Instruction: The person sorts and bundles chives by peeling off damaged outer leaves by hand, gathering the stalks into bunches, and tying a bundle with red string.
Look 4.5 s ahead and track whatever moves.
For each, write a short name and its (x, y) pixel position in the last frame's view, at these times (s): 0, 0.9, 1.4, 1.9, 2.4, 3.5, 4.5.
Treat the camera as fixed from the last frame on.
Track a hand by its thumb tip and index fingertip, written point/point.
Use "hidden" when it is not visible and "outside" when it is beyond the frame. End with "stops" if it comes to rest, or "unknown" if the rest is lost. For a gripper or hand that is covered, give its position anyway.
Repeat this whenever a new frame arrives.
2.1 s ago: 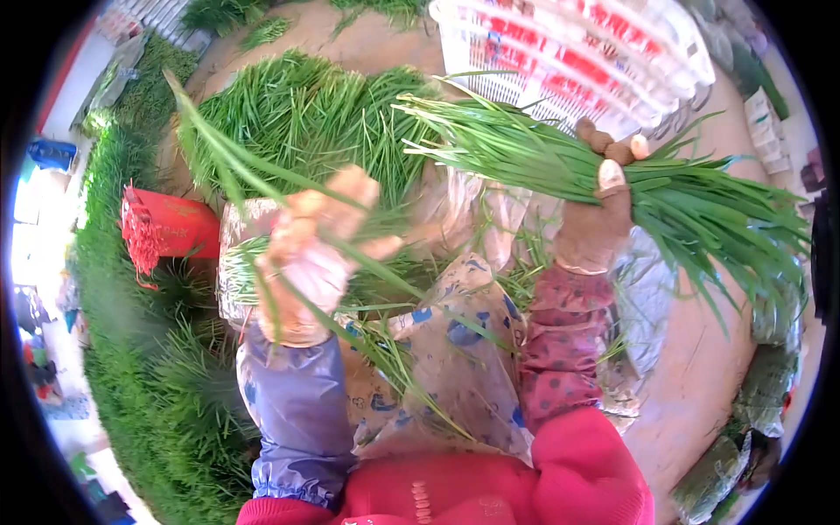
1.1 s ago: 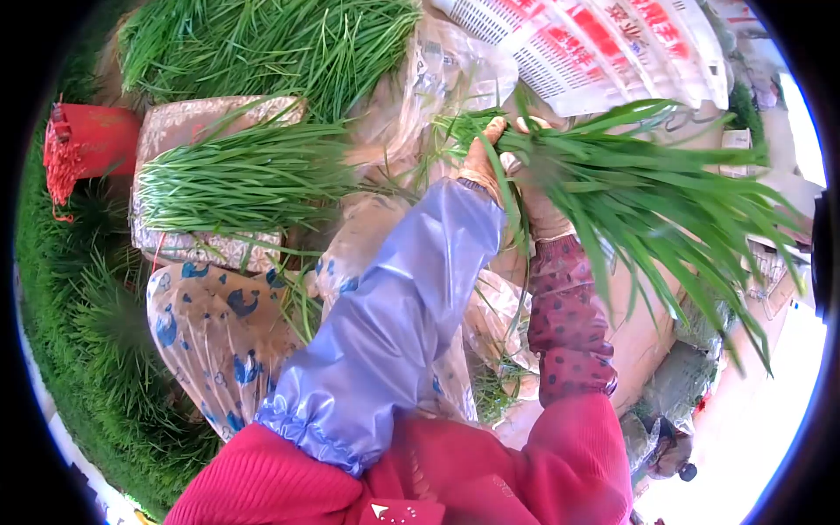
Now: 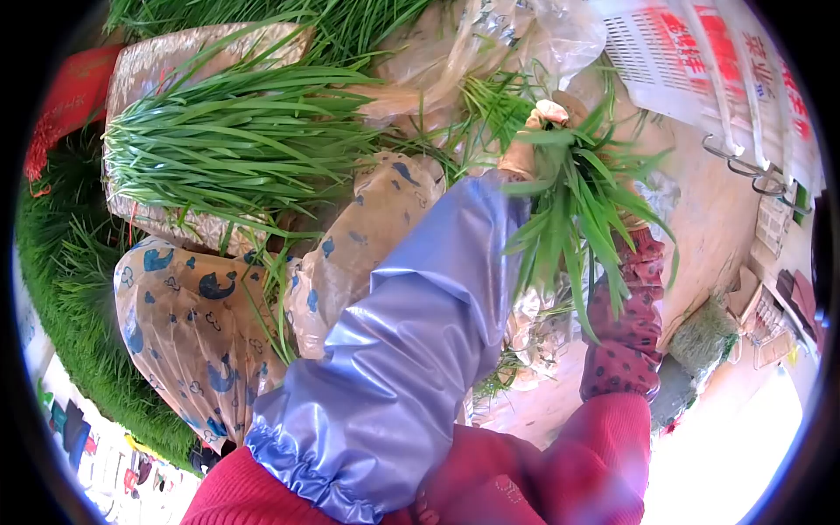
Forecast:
bunch of green chives: (558, 164) (600, 217) (398, 433) (297, 444) (330, 447) (365, 486) (328, 441)
handful of chive leaf scraps: hidden hidden (657, 296) (623, 341) hidden (665, 391) (460, 489)
left hand: (544, 114)/(550, 111) (622, 238)/(627, 222) (333, 495)/(370, 415) (277, 487)/(296, 434) (294, 488)/(305, 435) (323, 510)/(350, 463) (310, 473)/(323, 434)
right hand: (554, 167)/(548, 131) (588, 346)/(628, 288) (636, 321)/(638, 283) (629, 333)/(637, 317) (428, 386)/(441, 359) (685, 387)/(682, 388) (419, 494)/(401, 472)

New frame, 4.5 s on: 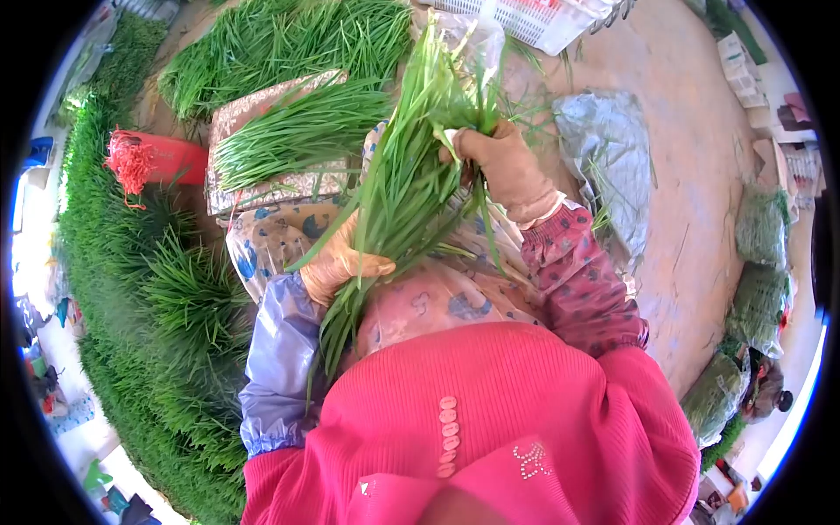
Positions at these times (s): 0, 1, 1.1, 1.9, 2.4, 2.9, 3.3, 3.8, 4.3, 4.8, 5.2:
bunch of green chives: (400, 190) (343, 176) (348, 175) (355, 131) (379, 133) (353, 149) (390, 149) (401, 163) (401, 165) (391, 179) (393, 192)
handful of chive leaf scraps: (472, 115) (561, 133) (509, 147) (647, 133) (531, 118) (577, 147) hidden hidden hidden hidden hidden
left hand: (390, 265)/(399, 217) (334, 271)/(340, 247) (340, 275)/(343, 241) (349, 232)/(339, 189) (371, 226)/(366, 193) (330, 242)/(332, 211) (389, 237)/(388, 194) (386, 250)/(392, 201) (399, 237)/(403, 195) (370, 269)/(373, 217) (366, 279)/(370, 220)
right hand: (452, 131)/(441, 136) (537, 148)/(528, 155) (500, 157)/(494, 167) (638, 116)/(628, 116) (503, 138)/(501, 141) (571, 170)/(584, 160) (483, 135)/(483, 115) (527, 115)/(519, 109) (455, 164)/(452, 132) (567, 79)/(555, 75) (505, 124)/(496, 96)

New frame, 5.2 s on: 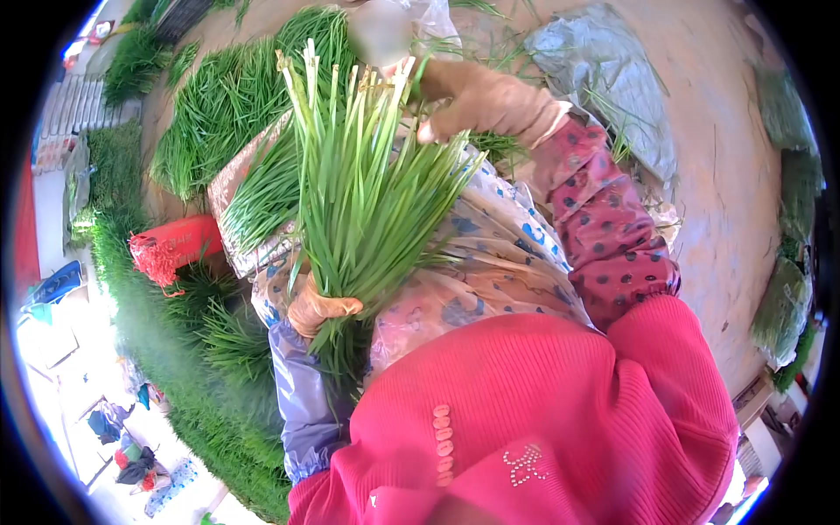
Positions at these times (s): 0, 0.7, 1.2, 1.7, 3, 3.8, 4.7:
bunch of green chives: (361, 217) (357, 218) (355, 228) (353, 225) (375, 233) (376, 244) (361, 241)
left hand: (358, 311)/(352, 249) (354, 310)/(348, 257) (350, 317)/(347, 270) (352, 314)/(347, 270) (360, 334)/(361, 284) (357, 344)/(366, 293) (357, 327)/(360, 271)
right hand: (419, 110)/(402, 80) (443, 131)/(425, 115) (478, 38)/(474, 36) (443, 149)/(442, 139) (395, 101)/(383, 88) (402, 31)/(387, 24) (356, 159)/(348, 129)

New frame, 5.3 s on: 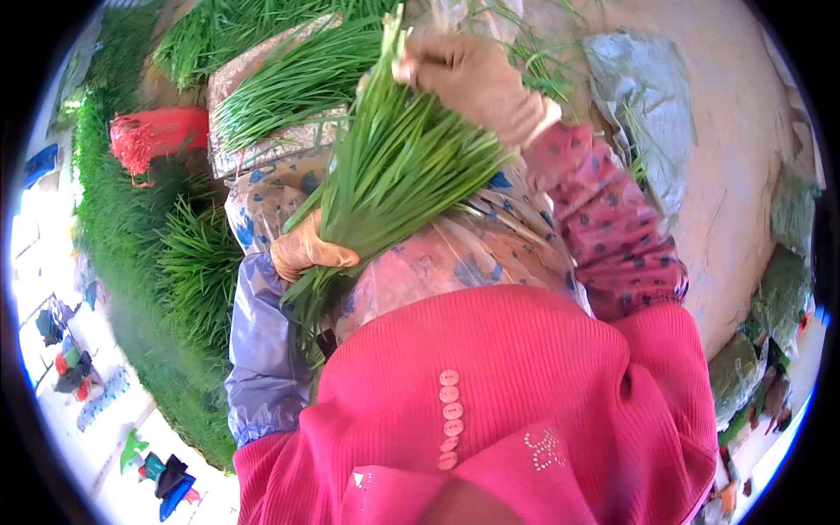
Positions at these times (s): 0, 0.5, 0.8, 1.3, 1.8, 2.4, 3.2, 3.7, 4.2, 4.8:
bunch of green chives: (387, 177) (327, 145) (286, 121) (325, 141) (338, 144) (312, 139) (252, 156) (380, 175) (375, 211) (384, 184)
left hand: (354, 268)/(375, 206) (302, 238)/(315, 193) (278, 221)/(288, 189) (305, 262)/(310, 198) (304, 260)/(313, 201) (287, 249)/(282, 230) (255, 223)/(264, 177) (321, 243)/(345, 198) (203, 353)/(179, 262) (374, 269)/(369, 241)
right hand: (406, 82)/(402, 68) (606, 24)/(606, 17) (484, 51)/(475, 27) outside (439, 37)/(418, 20) outside (420, 116)/(381, 150) (442, 42)/(364, 55) (427, 42)/(345, 78) (390, 32)/(344, 71)

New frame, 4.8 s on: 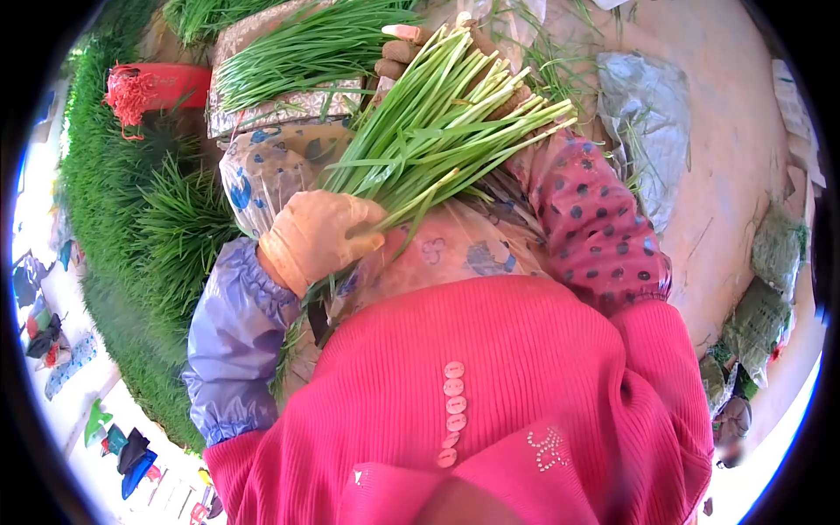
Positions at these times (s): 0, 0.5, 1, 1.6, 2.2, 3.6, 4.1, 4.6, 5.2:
bunch of green chives: (407, 151) (399, 168) (416, 163) (399, 176) (441, 152) (396, 156) (379, 159) (398, 156) (398, 160)
left hand: (378, 246)/(375, 214) (332, 116)/(345, 80) (401, 152)/(420, 146) (322, 131)/(402, 117) (433, 219)/(427, 123) (378, 178)/(384, 150) (357, 188)/(363, 159) (372, 185)/(382, 159) (391, 184)/(392, 140)
right hand: outside/(386, 24) (410, 21)/(382, 49) (551, 104)/(536, 49) (445, 131)/(441, 127) (564, 34)/(553, 42) (588, 47)/(575, 39) (475, 133)/(463, 128) (528, 84)/(515, 66) (428, 110)/(423, 110)

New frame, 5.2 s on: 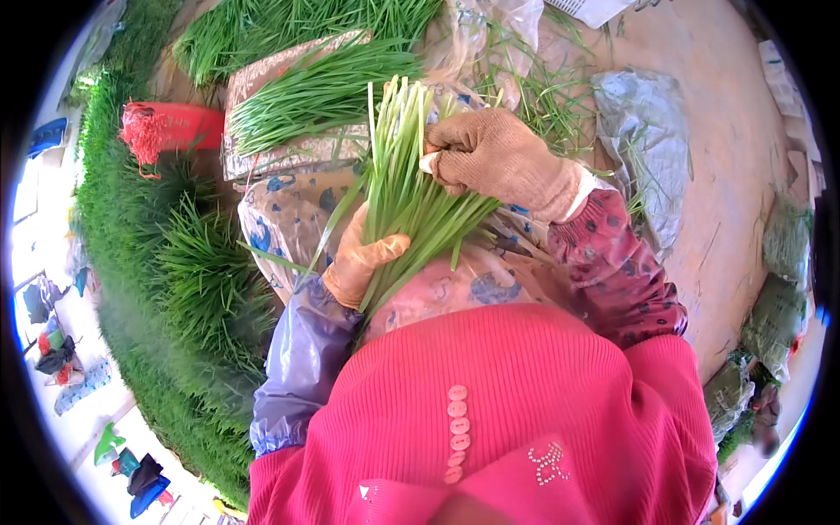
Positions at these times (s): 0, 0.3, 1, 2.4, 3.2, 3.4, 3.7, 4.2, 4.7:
bunch of green chives: (409, 210) (420, 209) (421, 201) (415, 222) (447, 187) (529, 123) (582, 161) (548, 108) outside
few loose chive stalks: hidden hidden hidden hidden hidden (344, 197) (325, 113) (205, 69) hidden
left hand: (405, 234)/(403, 190) (411, 241)/(413, 205) (396, 225)/(409, 214) (401, 222)/(429, 222) (360, 194)/(386, 184) (320, 163)/(357, 150) (270, 86)/(330, 57) outside (538, 210)/(596, 171)
right hand: (434, 164)/(430, 162) (456, 146)/(456, 142) (553, 184)/(547, 171) (453, 184)/(420, 86) (593, 19)/(561, 24) unknown

